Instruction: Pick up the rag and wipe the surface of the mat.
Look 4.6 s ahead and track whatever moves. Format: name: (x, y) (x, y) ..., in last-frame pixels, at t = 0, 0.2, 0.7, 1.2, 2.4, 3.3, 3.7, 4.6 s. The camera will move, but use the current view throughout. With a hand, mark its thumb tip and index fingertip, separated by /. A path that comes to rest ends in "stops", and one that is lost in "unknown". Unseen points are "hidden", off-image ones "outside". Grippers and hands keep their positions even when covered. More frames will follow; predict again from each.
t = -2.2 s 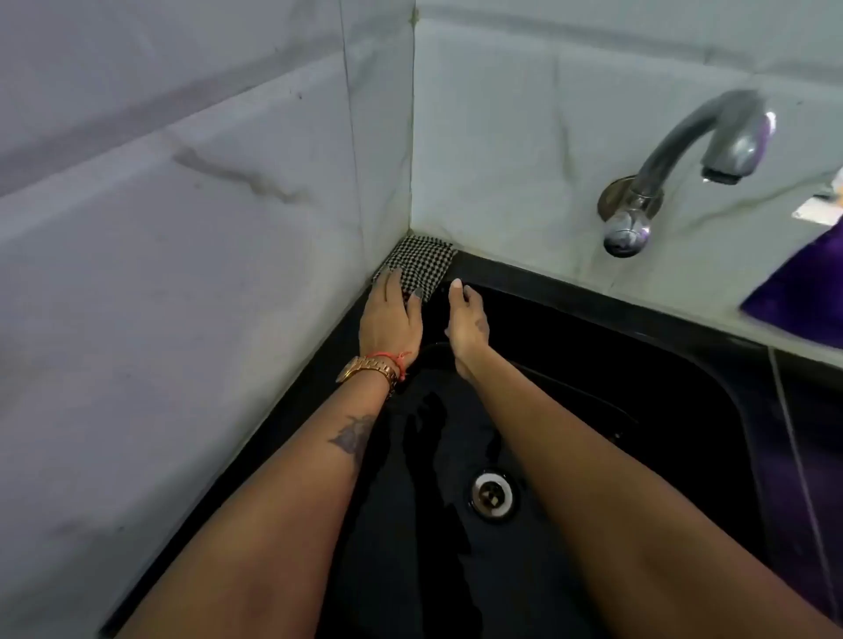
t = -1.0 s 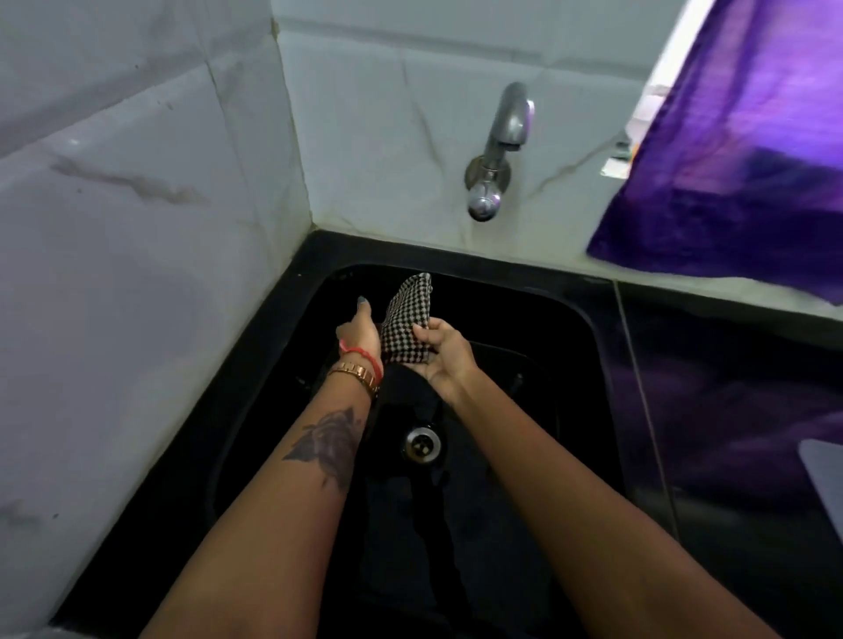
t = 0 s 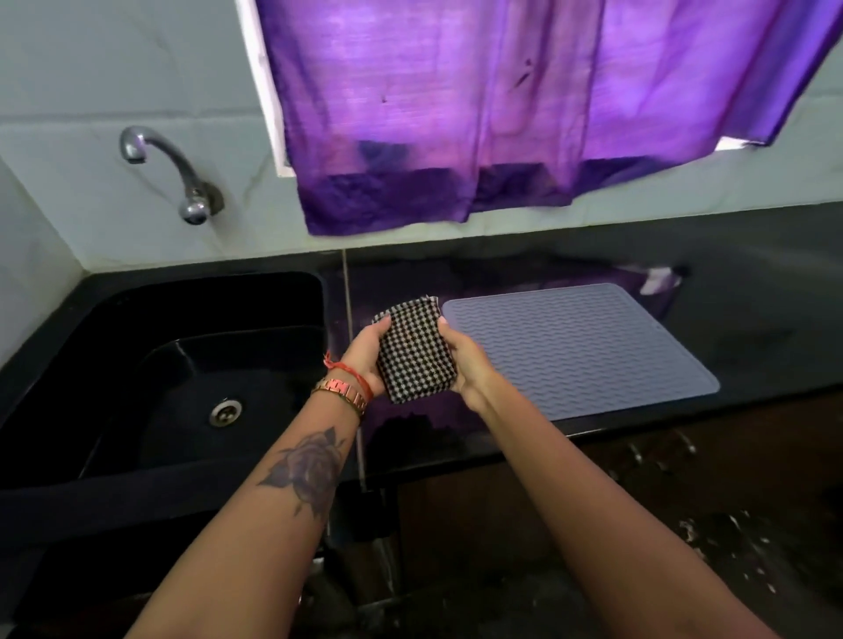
black-and-white checkered rag: (415, 349) (473, 351) (549, 338) (593, 340) (626, 290) (588, 289) (630, 270) (603, 260)
left hand: (396, 321)/(418, 333) (455, 324)/(469, 328) (529, 319)/(546, 322) (503, 294)/(497, 293) (504, 321)/(476, 313) stops
right hand: (437, 320)/(418, 334) (499, 334)/(487, 341) (572, 312)/(542, 325) (585, 333)/(575, 337) (636, 299)/(630, 284) (606, 298)/(592, 284) (642, 281)/(633, 265) (604, 266)/(600, 254)

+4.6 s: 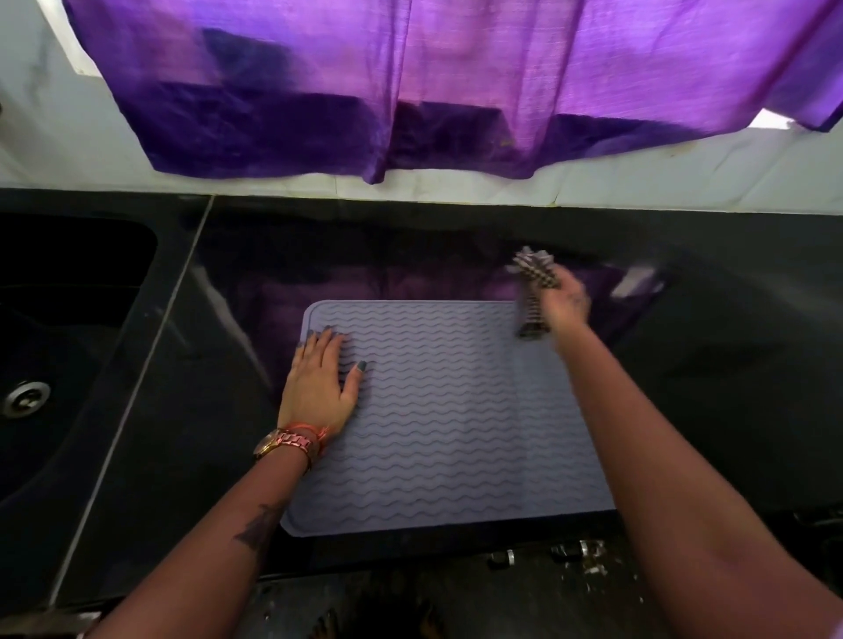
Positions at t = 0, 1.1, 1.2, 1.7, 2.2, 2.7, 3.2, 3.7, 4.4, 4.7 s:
black-and-white checkered rag: (532, 283) (568, 319) (557, 339) (440, 353) (551, 364) (474, 365) (572, 394) (503, 395) (529, 409) (501, 410)
right hand: (534, 290)/(536, 268) (578, 339)/(577, 308) (567, 364)/(560, 330) (452, 368)/(448, 332) (556, 399)/(554, 356) (481, 377)/(484, 342) (564, 424)/(570, 381) (521, 391)/(519, 358) (528, 437)/(536, 396) (515, 403)/(510, 370)

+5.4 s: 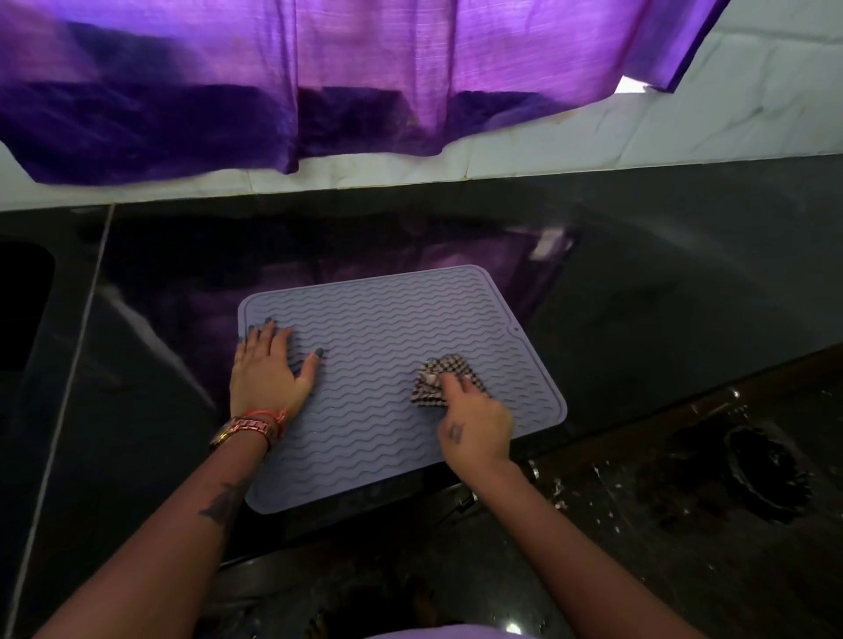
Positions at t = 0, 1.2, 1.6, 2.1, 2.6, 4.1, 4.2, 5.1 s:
black-and-white checkered rag: (444, 379) (392, 420) (528, 362) (409, 411) (451, 337) (460, 287) (450, 289) (461, 274)
left hand: (316, 351)/(289, 326) (320, 354)/(289, 328) (317, 355)/(288, 327) (317, 354)/(289, 327) (299, 346)/(281, 325) (294, 339)/(284, 324) stops
right hand: (452, 402)/(442, 377) (400, 448)/(393, 413) (541, 376)/(538, 354) (392, 440)/(397, 398) (453, 337)/(447, 317) (450, 300)/(462, 286) (439, 302)/(450, 279) (448, 288)/(450, 269)

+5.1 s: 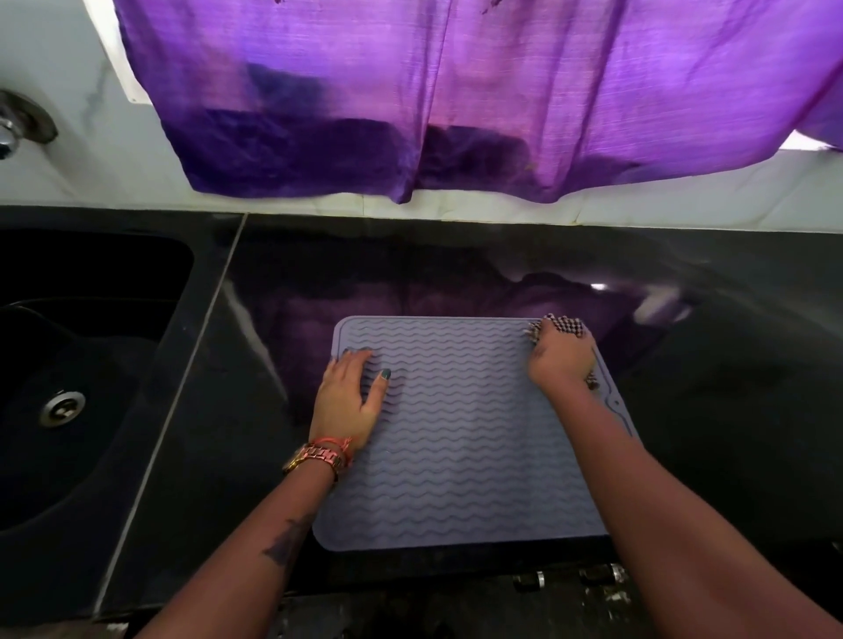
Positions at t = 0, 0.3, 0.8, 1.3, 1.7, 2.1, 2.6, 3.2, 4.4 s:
black-and-white checkered rag: (561, 331) (452, 325) (565, 318) (421, 314) (500, 305) (433, 318) (356, 326) (362, 320) (334, 354)
left hand: (384, 371)/(373, 350) (383, 372)/(373, 349) (383, 372)/(373, 349) (382, 371)/(372, 348) (362, 359)/(353, 338) (345, 363)/(341, 341) (334, 367)/(337, 343) (326, 388)/(316, 356) (325, 392)/(313, 362)
right hand: (544, 343)/(548, 323) (438, 341)/(444, 310) (571, 334)/(565, 313) (412, 329)/(413, 311) (511, 320)/(510, 299) (418, 334)/(432, 311) (352, 316)/(356, 302) (369, 333)/(369, 311) (342, 353)/(343, 333)

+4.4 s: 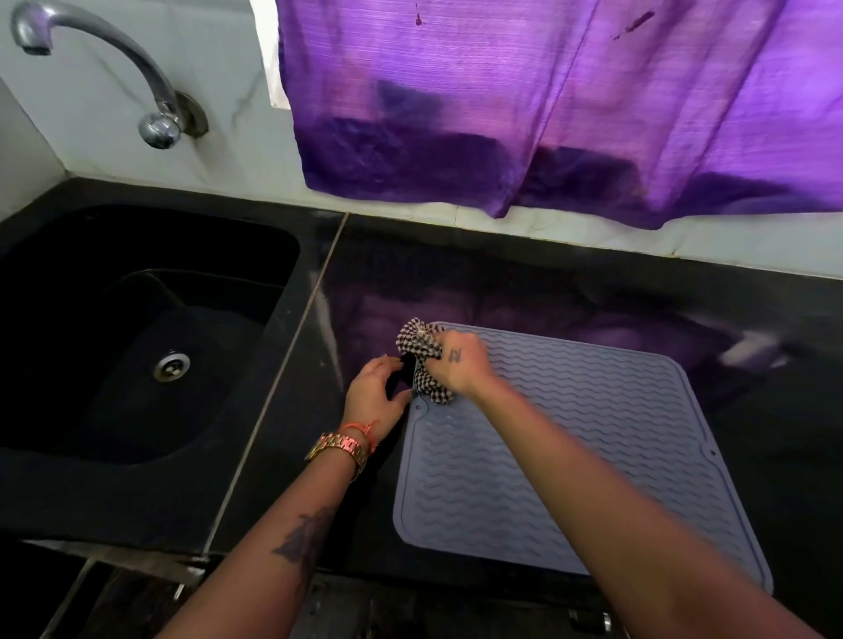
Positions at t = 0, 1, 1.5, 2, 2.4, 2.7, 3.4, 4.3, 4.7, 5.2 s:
black-and-white checkered rag: (423, 356) (426, 362) (468, 341) (436, 392) (459, 384) (435, 417) (454, 433) (443, 459) (417, 480) (455, 555)
right hand: (432, 355)/(433, 337) (453, 366)/(419, 342) (486, 342)/(457, 318) (467, 394)/(418, 367) (480, 397)/(447, 358) (461, 433)/(423, 408) (446, 423)/(440, 393) (436, 462)/(429, 445) (441, 480)/(405, 462) (493, 536)/(440, 538)

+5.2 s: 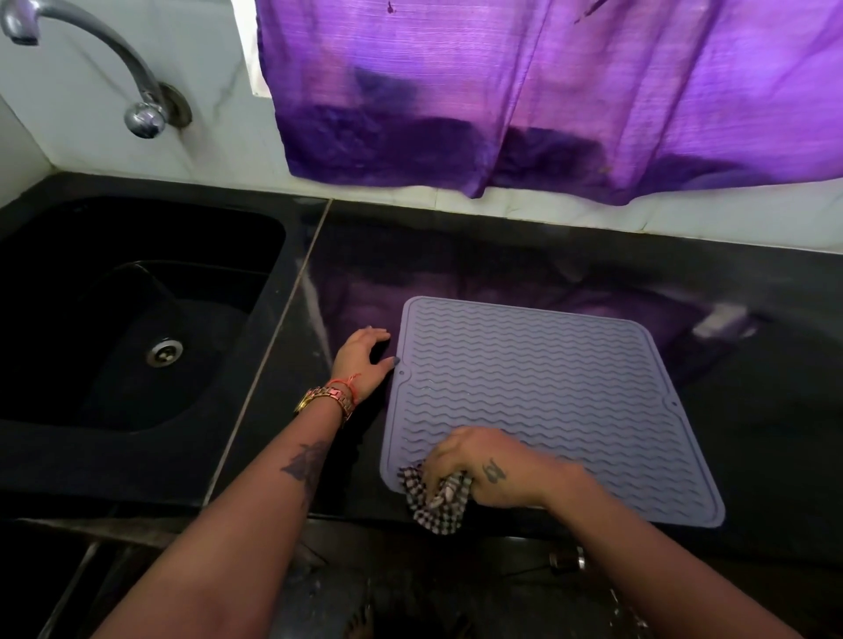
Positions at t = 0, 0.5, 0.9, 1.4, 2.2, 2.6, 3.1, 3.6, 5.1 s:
black-and-white checkered rag: (436, 495) (405, 482) (472, 508) (638, 413) (466, 313) (421, 296) (430, 304) (445, 337) (431, 442)
right hand: (470, 477)/(423, 482) (438, 478)/(394, 477) (506, 497)/(466, 511) (655, 418)/(617, 396) (459, 308)/(467, 284) (442, 303)/(418, 269) (438, 315)/(426, 284) (438, 352)/(418, 310) (416, 467)/(392, 410)

